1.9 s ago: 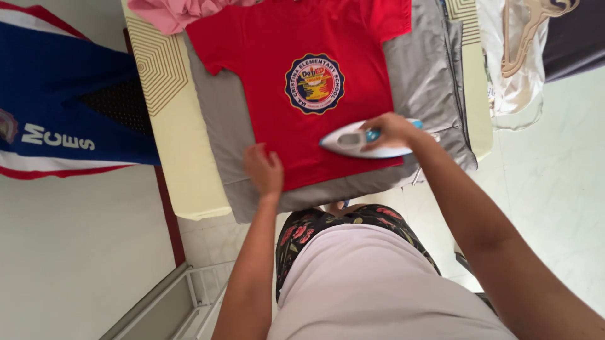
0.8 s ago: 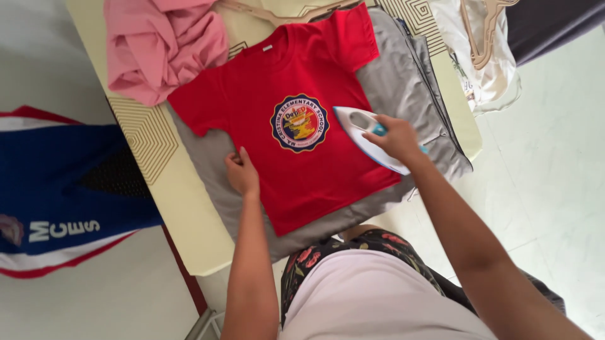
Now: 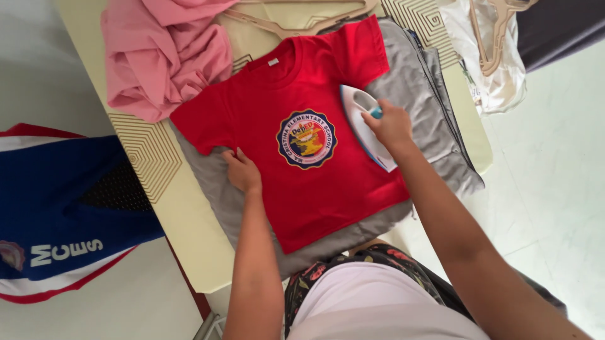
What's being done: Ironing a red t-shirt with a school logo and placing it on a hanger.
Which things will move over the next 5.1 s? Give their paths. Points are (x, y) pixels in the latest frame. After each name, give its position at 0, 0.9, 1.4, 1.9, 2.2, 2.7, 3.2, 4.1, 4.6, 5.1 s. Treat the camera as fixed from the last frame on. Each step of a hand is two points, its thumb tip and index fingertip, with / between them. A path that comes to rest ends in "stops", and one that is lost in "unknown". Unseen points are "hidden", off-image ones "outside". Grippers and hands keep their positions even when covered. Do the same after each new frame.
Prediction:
white and blue iron: (370, 127) (378, 182) (345, 183) (358, 217) (325, 202) (310, 211) (306, 233) (324, 232) (410, 192) (386, 188)
left hand: (238, 149)/(232, 153) (272, 204)/(268, 205) (272, 221)/(268, 224) (268, 225)/(265, 230) (279, 238)/(268, 240) (249, 243)/(244, 243) (244, 240)/(244, 237) (242, 241)/(232, 238) (292, 222)/(268, 209) (289, 226)/(270, 216)
right hand: (359, 117)/(373, 107) (377, 198)/(371, 176) (337, 193)/(335, 172) (360, 239)/(346, 219) (317, 212)/(315, 189) (306, 232)/(298, 210) (305, 254)/(294, 234) (317, 251)/(310, 230) (394, 197)/(393, 174) (380, 203)/(373, 182)

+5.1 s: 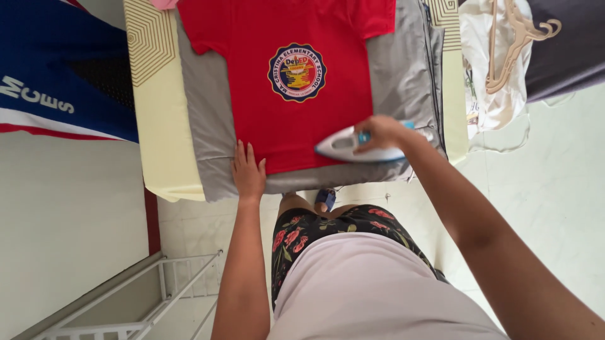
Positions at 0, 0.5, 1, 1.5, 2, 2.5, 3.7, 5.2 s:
white and blue iron: (367, 143) (305, 127) (243, 44) (210, 20) (209, 23) outside outside outside
left hand: (264, 159)/(249, 143) (254, 157)/(247, 158) (223, 96)/(217, 80) (218, 77)/(213, 54) (219, 76)/(213, 55) (239, 80)/(230, 54) outside outside
right hand: (357, 155)/(356, 135) (303, 126)/(315, 112) (258, 54)/(275, 54) (241, 54)/(259, 48) (237, 62)/(253, 51) (261, 18)/(278, 22) outside outside

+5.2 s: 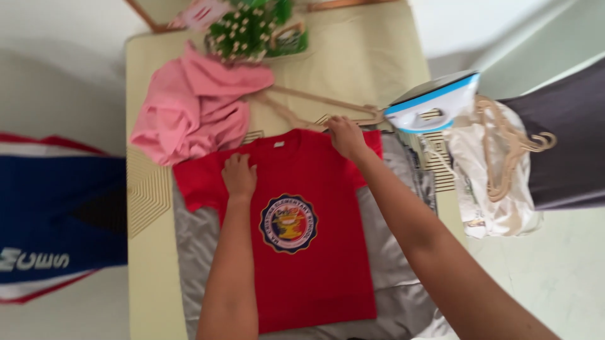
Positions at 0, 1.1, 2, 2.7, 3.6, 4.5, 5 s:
red t-shirt with school logo: (288, 225) (286, 227) (282, 269) (339, 264) (474, 316) (456, 326) (501, 310)
beige plastic hanger: (314, 113) (302, 111) (444, 158) outside outside outside outside
left hand: (254, 164)/(246, 154) (245, 162)/(245, 158) (251, 164)/(262, 146) (472, 292)/(506, 290) outside outside outside
right hand: (332, 128)/(327, 124) (294, 115)/(298, 112) (460, 164)/(438, 159) outside outside outside/(552, 328) outside

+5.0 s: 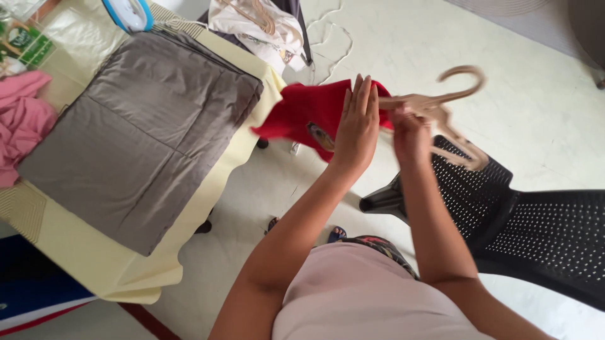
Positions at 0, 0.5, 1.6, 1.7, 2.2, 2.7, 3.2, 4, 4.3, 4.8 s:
red t-shirt with school logo: (312, 115) (308, 113) (321, 166) (323, 160) (303, 144) (314, 136) (337, 127) (411, 184) (422, 200) (442, 199)
beige plastic hanger: (418, 111) (391, 121) (378, 117) (374, 114) (321, 103) (297, 101) (301, 105) (428, 146) (463, 172) (482, 190)
left hand: (369, 109)/(370, 79) (376, 110)/(375, 79) (357, 129)/(370, 93) (352, 121)/(354, 90) (318, 92)/(315, 88) (285, 99)/(287, 96) (292, 99)/(292, 100) (380, 150)/(389, 127) (385, 139)/(389, 135) (406, 127)/(420, 120)
right hand: (406, 106)/(409, 98) (379, 109)/(371, 98) (357, 116)/(350, 105) (345, 123)/(335, 115) (341, 142)/(339, 142) (373, 101)/(375, 94) (410, 99)/(414, 86) (512, 197)/(514, 190) (530, 212)/(543, 196) (537, 156)/(526, 160)

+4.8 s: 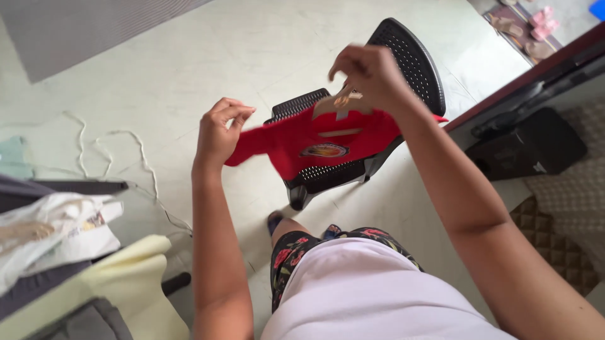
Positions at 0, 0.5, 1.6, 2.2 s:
red t-shirt with school logo: (326, 142) (316, 136) (329, 142) (341, 113)
beige plastic hanger: (340, 111) (351, 103) (343, 113) (376, 57)
left hand: (253, 120)/(256, 106) (239, 124)/(245, 118) (280, 115)/(291, 108) (304, 94)/(303, 79)
right hand: (342, 61)/(339, 68) (361, 50)/(358, 57) (407, 139)/(404, 130) (412, 94)/(410, 96)

